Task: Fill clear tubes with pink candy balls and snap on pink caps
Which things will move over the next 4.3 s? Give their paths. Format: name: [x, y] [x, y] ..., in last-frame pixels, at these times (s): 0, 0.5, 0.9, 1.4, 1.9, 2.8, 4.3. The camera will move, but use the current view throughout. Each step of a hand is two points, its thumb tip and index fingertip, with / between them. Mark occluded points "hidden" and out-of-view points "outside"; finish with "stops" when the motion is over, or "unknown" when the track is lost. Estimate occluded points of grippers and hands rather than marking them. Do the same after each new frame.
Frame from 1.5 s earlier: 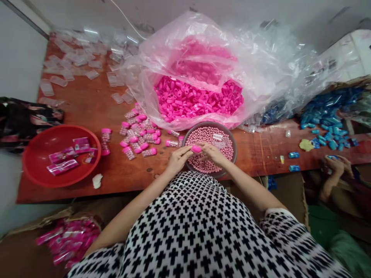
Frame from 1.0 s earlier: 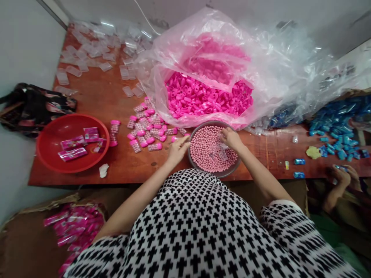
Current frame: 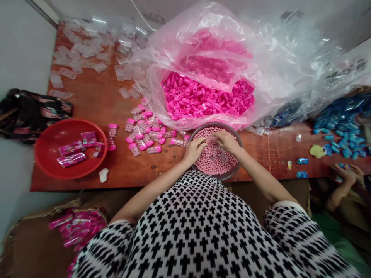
clear plastic tube: [210, 139] [203, 145] [206, 146] [208, 141] [204, 138] [204, 141] [201, 146]
pink plastic cap: hidden hidden hidden hidden [242, 106] [209, 138] [205, 142]
left hand: [206, 144]/[209, 141] [198, 145]/[198, 138] [203, 144]/[205, 141] [203, 146]/[205, 141] [205, 143]/[205, 139] [206, 141]/[208, 137] [204, 145]/[206, 140]
right hand: [215, 139]/[212, 137] [206, 145]/[204, 144] [209, 150]/[208, 142] [217, 141]/[211, 132] [240, 107]/[242, 104] [212, 142]/[207, 137] [208, 137]/[200, 143]

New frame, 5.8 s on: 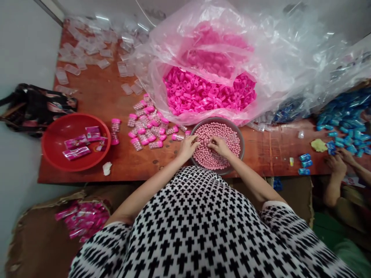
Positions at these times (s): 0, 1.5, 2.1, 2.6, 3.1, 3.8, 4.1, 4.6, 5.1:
clear plastic tube: [205, 143] [200, 136] [201, 130] [204, 136] [200, 135] [205, 141] [205, 138] [151, 121] hidden
pink plastic cap: hidden [239, 98] [232, 102] [210, 135] [209, 135] [210, 139] [208, 137] [153, 115] hidden
left hand: [200, 143]/[200, 137] [204, 136]/[204, 134] [205, 130]/[206, 127] [206, 138]/[209, 135] [203, 137]/[204, 132] [205, 141]/[208, 139] [205, 138]/[208, 136] [157, 123]/[149, 114] [188, 134]/[190, 130]
right hand: [207, 145]/[207, 144] [238, 98]/[235, 98] [228, 105]/[229, 99] [209, 139]/[210, 137] [218, 142]/[214, 132] [210, 138]/[208, 140] [211, 134]/[207, 136] [225, 103]/[224, 104] [211, 104]/[211, 106]

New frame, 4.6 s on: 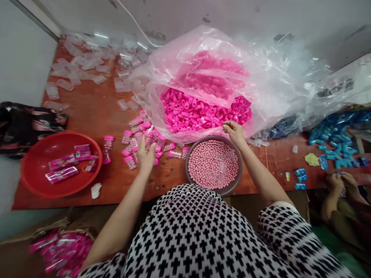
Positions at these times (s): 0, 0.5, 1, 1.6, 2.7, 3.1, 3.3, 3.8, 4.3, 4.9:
clear plastic tube: hidden hidden hidden [224, 160] [206, 162] [207, 163] [206, 164] [201, 156] [200, 154] [205, 154]
pink plastic cap: hidden hidden hidden hidden hidden hidden hidden hidden [245, 115] [213, 152]
left hand: [155, 143]/[147, 134] [187, 156]/[189, 151] [189, 156]/[190, 151] [197, 160]/[198, 155] [203, 164]/[206, 158] [205, 165]/[207, 160] [206, 167]/[208, 165] [202, 158]/[203, 155] [203, 152]/[205, 149] [207, 158]/[207, 151]
right hand: [224, 124]/[223, 124] [210, 124]/[210, 125] [227, 124]/[231, 124] [223, 160]/[222, 155] [207, 166]/[207, 160] [210, 167]/[206, 163] [208, 169]/[208, 168] [237, 120]/[237, 119] [240, 114]/[244, 111] [214, 157]/[213, 149]

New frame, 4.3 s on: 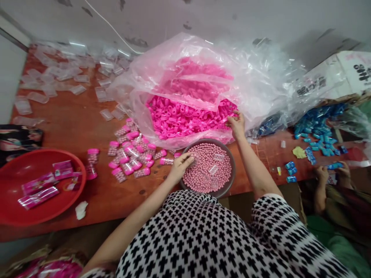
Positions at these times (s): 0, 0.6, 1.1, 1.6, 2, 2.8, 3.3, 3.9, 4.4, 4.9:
clear plastic tube: [191, 159] [196, 159] [195, 167] [197, 166] [194, 171] [195, 173] [195, 174] [196, 173] [193, 169] [195, 172]
pink plastic cap: [232, 117] [203, 156] [202, 162] [206, 163] [200, 169] [202, 173] [201, 172] [201, 172] [197, 165] [200, 170]
left hand: [194, 157]/[196, 154] [197, 163]/[198, 157] [197, 167]/[196, 161] [198, 169]/[199, 162] [197, 171]/[200, 166] [199, 176]/[201, 171] [198, 177]/[201, 171] [198, 176]/[202, 170] [197, 169]/[199, 165] [196, 173]/[198, 167]
right hand: [228, 116]/[232, 112] [205, 161]/[204, 153] [203, 167]/[198, 159] [206, 171]/[205, 155] [202, 177]/[199, 168] [202, 181]/[201, 172] [200, 179]/[201, 170] [200, 179]/[205, 172] [197, 175]/[199, 169] [202, 170]/[196, 167]

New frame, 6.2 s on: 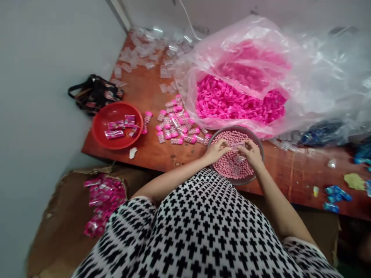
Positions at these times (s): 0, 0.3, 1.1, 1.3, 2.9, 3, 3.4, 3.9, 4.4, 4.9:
clear plastic tube: [237, 147] [232, 149] [227, 148] [232, 148] [229, 125] [231, 124] [239, 127] [231, 139] [227, 136] [222, 149]
pink plastic cap: hidden hidden hidden hidden hidden [276, 102] [245, 128] [234, 140] [235, 138] [225, 149]
left hand: [230, 149]/[230, 146] [227, 150]/[229, 149] [226, 148]/[227, 145] [228, 149]/[231, 145] [230, 129]/[231, 129] [232, 127]/[233, 126] [237, 131]/[240, 128] [234, 141]/[236, 141] [229, 138]/[231, 135] [223, 149]/[227, 148]
right hand: [237, 147]/[238, 143] [236, 150]/[234, 147] [227, 152]/[229, 146] [231, 153]/[229, 145] unknown

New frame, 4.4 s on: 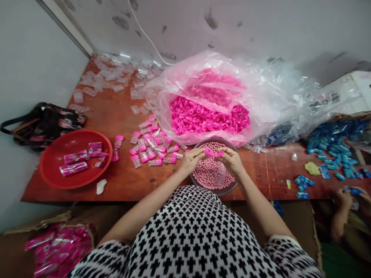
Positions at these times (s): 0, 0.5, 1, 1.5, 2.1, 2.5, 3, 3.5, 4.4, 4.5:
clear plastic tube: [203, 154] [201, 167] [165, 144] hidden hidden hidden hidden hidden hidden hidden
pink plastic cap: [211, 153] [205, 165] [171, 141] hidden hidden hidden hidden hidden hidden hidden
clear plastic tube: hidden hidden [223, 167] [219, 164] [210, 161] [210, 163] [205, 155] [206, 149] [209, 162] [208, 163]
pink plastic cap: hidden hidden hidden hidden hidden hidden [239, 118] [232, 131] [215, 160] [214, 161]
left hand: [206, 155]/[208, 151] [203, 166]/[207, 163] [171, 148]/[170, 140] [202, 165]/[204, 160] [207, 162]/[210, 158] [209, 165]/[212, 163] [207, 156]/[209, 154] [207, 149]/[209, 147] [211, 165]/[215, 163] [210, 166]/[214, 166]
right hand: [221, 155]/[217, 151] [204, 164]/[200, 164] [221, 166]/[217, 164] [218, 163]/[218, 164] [209, 166]/[210, 159] [211, 168]/[209, 164] [236, 122]/[235, 118] unknown

